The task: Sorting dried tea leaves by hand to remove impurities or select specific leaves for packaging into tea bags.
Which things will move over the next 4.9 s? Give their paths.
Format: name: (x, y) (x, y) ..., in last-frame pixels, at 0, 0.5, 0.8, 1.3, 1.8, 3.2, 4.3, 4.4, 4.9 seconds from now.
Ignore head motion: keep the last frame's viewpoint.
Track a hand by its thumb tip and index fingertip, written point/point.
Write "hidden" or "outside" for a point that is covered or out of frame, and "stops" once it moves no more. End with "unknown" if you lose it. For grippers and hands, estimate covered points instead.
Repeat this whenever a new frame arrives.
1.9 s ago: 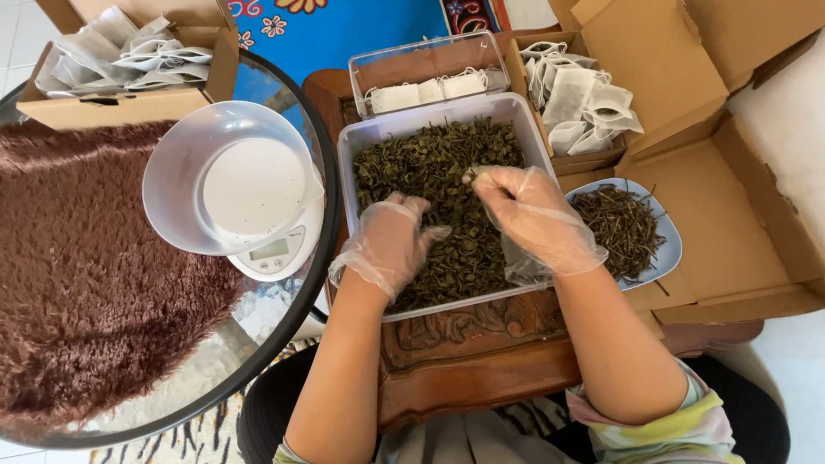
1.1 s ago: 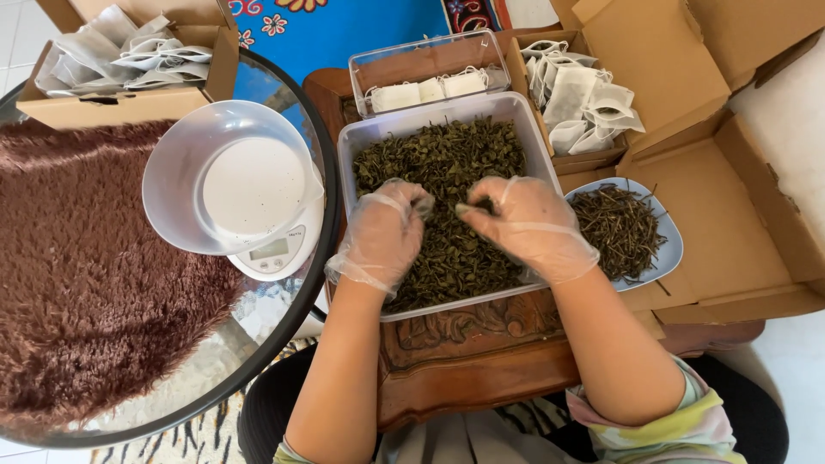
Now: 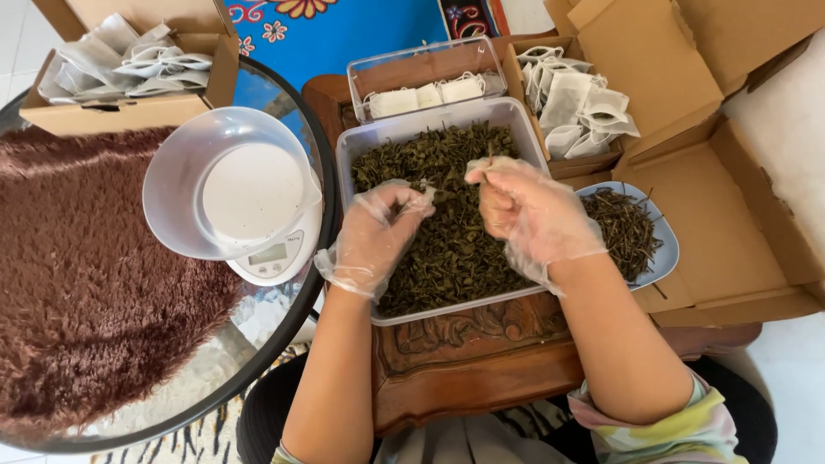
thin tea stem: (489, 160) (519, 181) (618, 205) hidden hidden hidden hidden hidden hidden
left hand: (427, 201)/(427, 203) (433, 212)/(432, 219) (435, 208)/(425, 228) (406, 225)/(437, 211) (429, 208)/(426, 173) (451, 252)/(425, 182) (425, 212)/(416, 191) (437, 231)/(425, 209) (437, 260)/(441, 224)
right hand: (492, 175)/(470, 177) (532, 178)/(517, 196) (632, 220)/(621, 225) (645, 215)/(620, 187) (455, 264)/(461, 214) (455, 169)/(451, 142) (435, 221)/(430, 182) (438, 248)/(428, 199) (482, 204)/(469, 175)

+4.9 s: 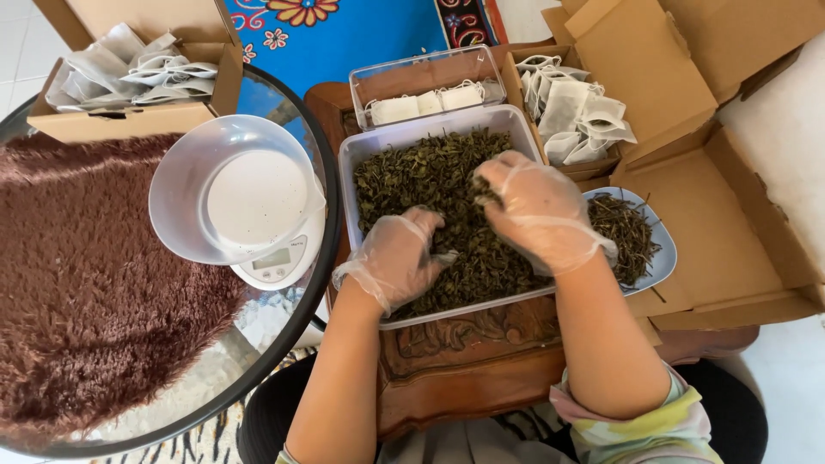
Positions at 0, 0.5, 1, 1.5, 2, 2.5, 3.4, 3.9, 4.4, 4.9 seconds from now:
handful of dried tea leaves: hidden hidden hidden hidden (430, 198) (464, 217) hidden hidden hidden hidden
left hand: (440, 263)/(444, 228) (455, 294)/(460, 237) (461, 304)/(425, 288) (462, 297)/(426, 286) (456, 283)/(454, 236) (436, 233)/(428, 208) (422, 217)/(424, 213) (434, 234)/(436, 219) (425, 217)/(425, 219) (422, 212)/(424, 207)
right hand: (484, 208)/(472, 179) (424, 208)/(405, 174) (384, 238)/(361, 190) (410, 224)/(372, 196) (448, 215)/(406, 183) (479, 237)/(440, 212) (482, 179)/(451, 170) (478, 178)/(465, 167) (460, 208)/(451, 202) (445, 217)/(434, 208)

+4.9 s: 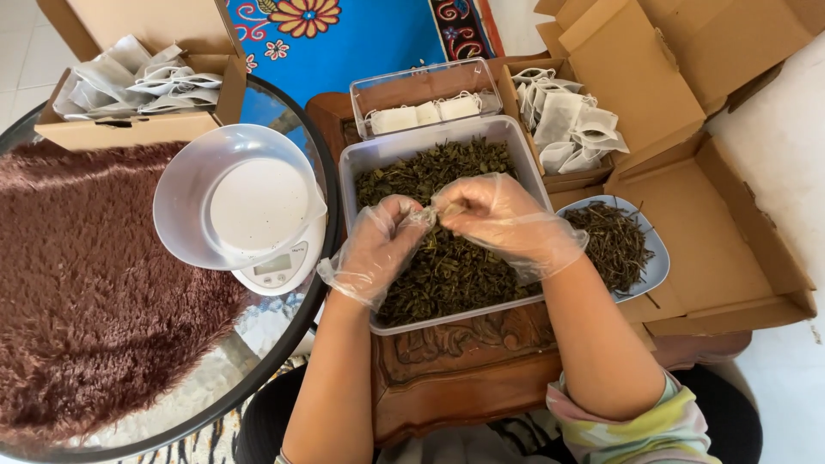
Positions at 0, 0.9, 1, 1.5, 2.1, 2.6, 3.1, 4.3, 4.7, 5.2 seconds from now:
thin tea stem: (434, 213) (452, 191) (452, 191) (461, 181) (496, 169) (501, 166) (501, 167) (501, 167) (507, 161) (616, 133)
left hand: (421, 219)/(423, 215) (416, 212)/(419, 206) (413, 210)/(418, 205) (415, 206)/(424, 208) (440, 251)/(439, 239) (435, 241)/(436, 236) (432, 227)/(430, 225) (422, 226)/(431, 218) (429, 226)/(434, 221) (420, 225)/(434, 217)
right hand: (444, 224)/(433, 216) (463, 190)/(455, 177) (464, 189)/(456, 176) (475, 183)/(468, 166) (506, 166)/(508, 152) (513, 164)/(516, 152) (512, 164)/(515, 153) (513, 163)/(519, 152) (522, 161)/(524, 144) (628, 135)/(648, 122)

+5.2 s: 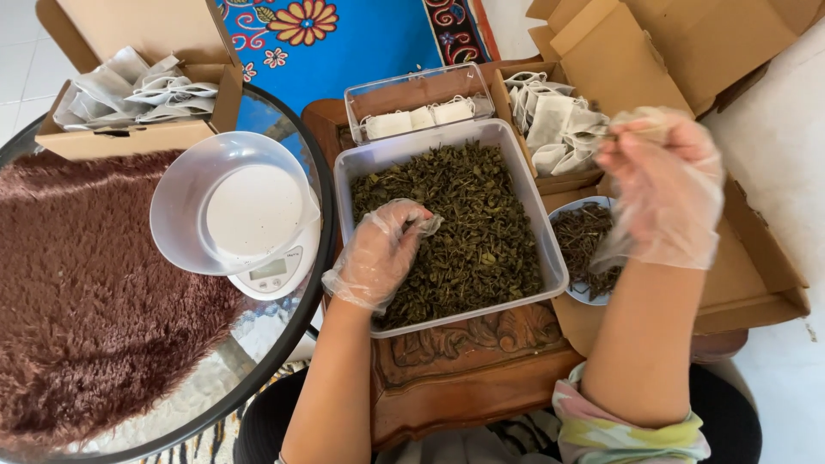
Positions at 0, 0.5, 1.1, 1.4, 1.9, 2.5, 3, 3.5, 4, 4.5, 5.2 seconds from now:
thin tea stem: (603, 133) (658, 183) hidden hidden hidden hidden hidden hidden hidden hidden hidden
left hand: (415, 227)/(428, 218) (422, 228)/(429, 230) (430, 233)/(431, 211) (435, 238)/(435, 205) (459, 253)/(440, 223) (419, 235)/(409, 209) (414, 236)/(415, 230) (392, 221)/(398, 212) (391, 227)/(403, 206) (415, 253)/(418, 227) (412, 260)/(404, 245)
right hand: (615, 134)/(633, 121) (660, 183)/(661, 170) (493, 210)/(477, 199) (448, 232)/(441, 233) (595, 183)/(575, 191) (551, 173)/(544, 182) (445, 221)/(425, 201) (435, 227)/(436, 223) (446, 185)/(431, 183) (435, 201)/(419, 192) (411, 202)/(418, 207)

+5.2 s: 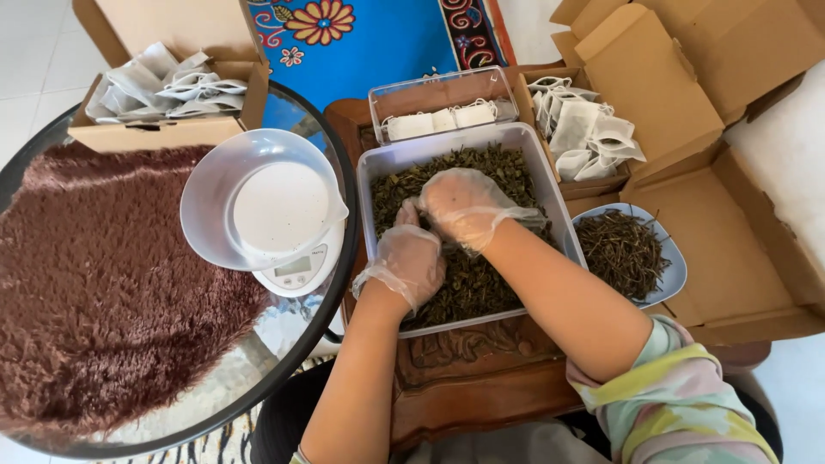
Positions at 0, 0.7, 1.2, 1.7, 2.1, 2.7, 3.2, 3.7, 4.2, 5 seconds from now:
small bunch of tea stems: hidden (455, 190) (457, 190) (461, 191) (460, 195) (459, 199) (460, 198) (467, 193) (473, 181) hidden
left hand: (435, 262)/(427, 247) (436, 221)/(434, 200) (437, 213)/(441, 205) (441, 215)/(446, 206) (446, 211)/(450, 210) (437, 214)/(438, 210) (448, 222)/(450, 219) (478, 268)/(463, 224) (457, 266)/(457, 233) (450, 261)/(450, 240)
right hand: (435, 204)/(442, 210) (464, 193)/(453, 176) (467, 193)/(460, 177) (471, 194)/(462, 179) (465, 202)/(455, 186) (463, 203)/(447, 189) (459, 202)/(448, 192) (469, 192)/(455, 180) (473, 185)/(462, 176) (553, 196)/(526, 195)

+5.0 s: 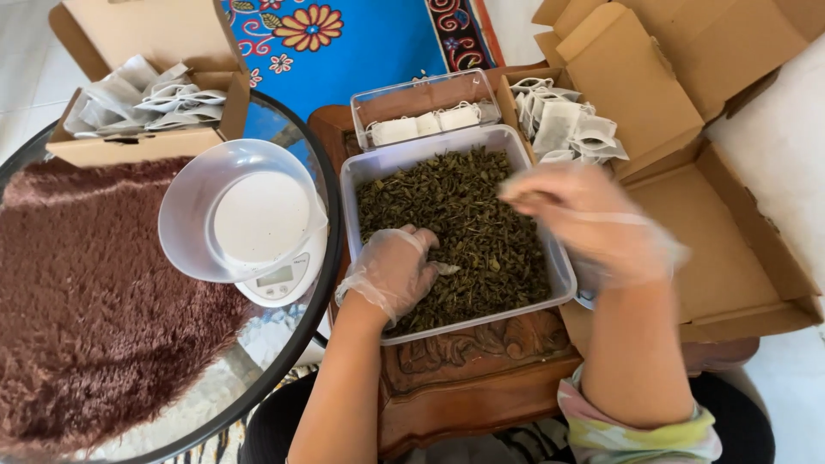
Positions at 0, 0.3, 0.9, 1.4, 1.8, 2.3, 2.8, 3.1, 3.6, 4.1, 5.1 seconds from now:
clump of dried tea leaves: hidden hidden hidden hidden hidden hidden (424, 206) (422, 212) (424, 209) (427, 208) (418, 221)
left hand: (433, 267)/(433, 246) (427, 261)/(432, 249) (406, 233)/(415, 218) (388, 221)/(388, 205) (378, 226)/(381, 197) (383, 223)/(380, 196) (431, 224)/(425, 216) (425, 221)/(415, 224) (412, 216)/(407, 202) (407, 214)/(407, 199) (438, 236)/(427, 210)
right hand: (528, 200)/(502, 199) (613, 219)/(597, 215) (467, 274)/(457, 230) (435, 197)/(442, 206) (387, 192)/(389, 194) (401, 205)/(400, 201) (429, 214)/(408, 194) (426, 224)/(413, 199) (446, 209)/(431, 184) (453, 219)/(434, 177) (435, 224)/(426, 201)

